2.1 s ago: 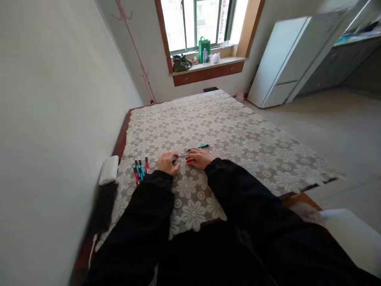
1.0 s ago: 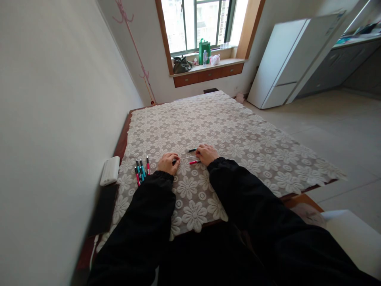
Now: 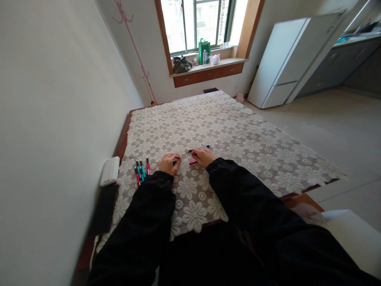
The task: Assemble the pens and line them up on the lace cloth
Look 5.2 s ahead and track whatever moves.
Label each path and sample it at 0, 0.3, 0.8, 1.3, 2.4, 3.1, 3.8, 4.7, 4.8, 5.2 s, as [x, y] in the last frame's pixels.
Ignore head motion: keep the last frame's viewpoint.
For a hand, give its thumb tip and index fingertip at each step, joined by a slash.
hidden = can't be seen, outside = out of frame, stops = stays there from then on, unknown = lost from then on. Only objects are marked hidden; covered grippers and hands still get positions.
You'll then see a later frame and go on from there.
left hand: [180, 160]/[181, 160] [180, 160]/[180, 160] [179, 157]/[179, 155] [172, 164]/[173, 161] [180, 162]/[181, 159] [184, 162]/[185, 160] [184, 162]/[183, 159] [176, 158]/[179, 155] [175, 158]/[177, 154] [173, 158]/[177, 154]

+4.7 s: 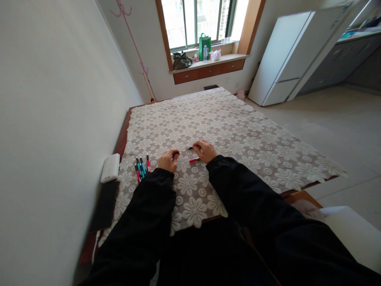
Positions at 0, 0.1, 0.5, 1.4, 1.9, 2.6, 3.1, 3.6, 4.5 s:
red pen barrel: [194, 160] [194, 160] [192, 155] [192, 152] [190, 155] [189, 156] [188, 156] [188, 157] [191, 154]
left hand: [177, 155]/[179, 153] [175, 155]/[178, 152] [173, 156]/[178, 152] [177, 157]/[182, 154] [182, 159]/[186, 156] [184, 160]/[185, 156] [185, 160]/[185, 156] [184, 160]/[184, 156] [177, 153]/[177, 160]
right hand: [194, 148]/[193, 149] [192, 154]/[190, 153] [191, 156]/[189, 156] [191, 155]/[189, 154] [189, 156]/[187, 156] [188, 158]/[186, 157] [189, 158]/[187, 157] [188, 157]/[188, 157] [190, 154]/[190, 154]

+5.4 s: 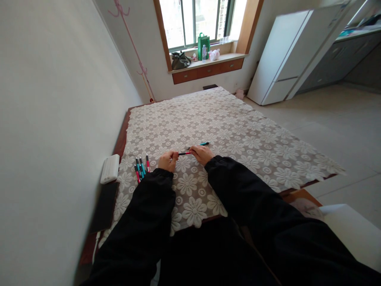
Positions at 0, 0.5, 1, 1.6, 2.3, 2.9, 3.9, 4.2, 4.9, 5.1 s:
red pen barrel: [189, 153] [189, 153] [189, 153] [189, 154] [188, 149] [188, 148] [200, 148] stops
black pen grip section: [182, 154] [182, 154] [182, 154] [183, 155] [179, 151] [179, 151] [192, 150] stops
red pen barrel: [148, 164] [148, 164] [148, 164] [148, 164] [148, 164] [148, 164] [148, 164] [149, 163] [152, 160] [153, 159]
black pen grip section: [147, 158] [147, 158] [147, 158] [147, 158] [147, 158] [147, 158] [147, 158] [148, 155] [151, 148] [151, 146]
left hand: [177, 153]/[178, 158] [177, 153]/[178, 157] [178, 154]/[178, 158] [179, 155]/[179, 155] [174, 151]/[174, 153] [176, 153]/[176, 153] [173, 153]/[172, 153] [159, 155]/[156, 152] [150, 157]/[147, 154] [153, 149]/[151, 143]
right hand: [190, 151]/[189, 153] [190, 152]/[190, 153] [190, 152]/[190, 153] [190, 152]/[189, 153] [191, 149]/[192, 151] [198, 138]/[194, 145] [206, 146]/[206, 145] [205, 146]/[204, 145] [203, 146]/[201, 141] [201, 144]/[198, 138]

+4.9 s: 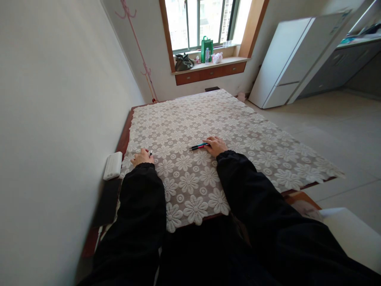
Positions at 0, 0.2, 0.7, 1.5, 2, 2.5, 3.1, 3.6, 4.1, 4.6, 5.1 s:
red pen barrel: [155, 158] [156, 157] [188, 151] [188, 153] [188, 154] [187, 153] [191, 155] [189, 156] [191, 154] [191, 155] [191, 158]
black pen grip section: [153, 146] [154, 144] [179, 150] [181, 154] [180, 156] [179, 154] [183, 156] [182, 158] [182, 155] [183, 157] [180, 160]
left hand: [152, 156]/[149, 153] [155, 147]/[153, 142] [180, 151]/[178, 150] [179, 156]/[180, 155] [179, 156]/[181, 157] [179, 154]/[180, 157] [182, 157]/[183, 157] [181, 156]/[179, 164] [182, 156]/[182, 155] [183, 156]/[183, 159] [185, 159]/[184, 159]
right hand: [204, 146]/[202, 141] [203, 144]/[200, 138] [193, 153]/[191, 152] [195, 150]/[197, 154] [194, 151]/[196, 155] [194, 152]/[196, 155] [192, 156]/[195, 158] [191, 156]/[194, 158] [192, 155]/[193, 155] [192, 158]/[191, 156] [192, 159]/[191, 157]

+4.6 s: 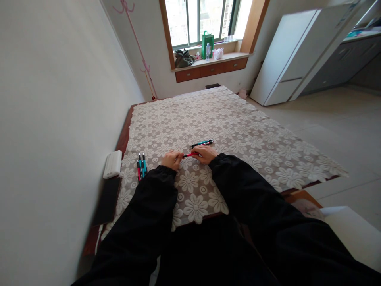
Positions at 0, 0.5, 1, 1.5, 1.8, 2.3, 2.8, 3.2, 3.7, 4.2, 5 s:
red pen barrel: [192, 154] [191, 157] [191, 155] [195, 151] [195, 151] [195, 155] [199, 152] stops
black pen grip section: [183, 156] [181, 159] [181, 157] [178, 155] [174, 154] [175, 156] [176, 156] [176, 156] [176, 156] [175, 156] [171, 154]
left hand: [183, 154]/[184, 158] [186, 157]/[185, 157] [183, 155]/[184, 161] [180, 155]/[182, 154] [175, 155]/[177, 154] [176, 155]/[179, 153] [178, 155]/[181, 154] [179, 155]/[181, 154] [178, 155]/[180, 154] [179, 156]/[179, 155] [178, 150]/[177, 149]
right hand: [193, 156]/[191, 155] [192, 157]/[191, 156] [192, 157]/[191, 155] [195, 153]/[192, 152] [197, 153]/[193, 153] [194, 154]/[191, 155] [200, 152]/[197, 153] [201, 153]/[198, 153] [197, 156]/[194, 154] stops

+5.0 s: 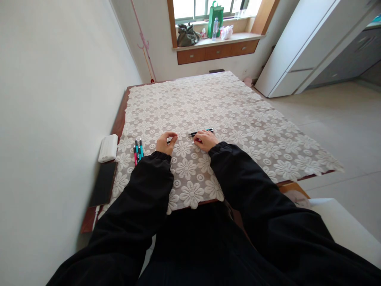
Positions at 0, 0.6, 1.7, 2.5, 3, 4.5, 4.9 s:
left hand: [176, 137]/[176, 136] [177, 140]/[180, 139] [180, 145]/[180, 145] [179, 144]/[179, 143] [178, 143]/[178, 143] [174, 144]/[175, 144] [176, 142]/[176, 141]

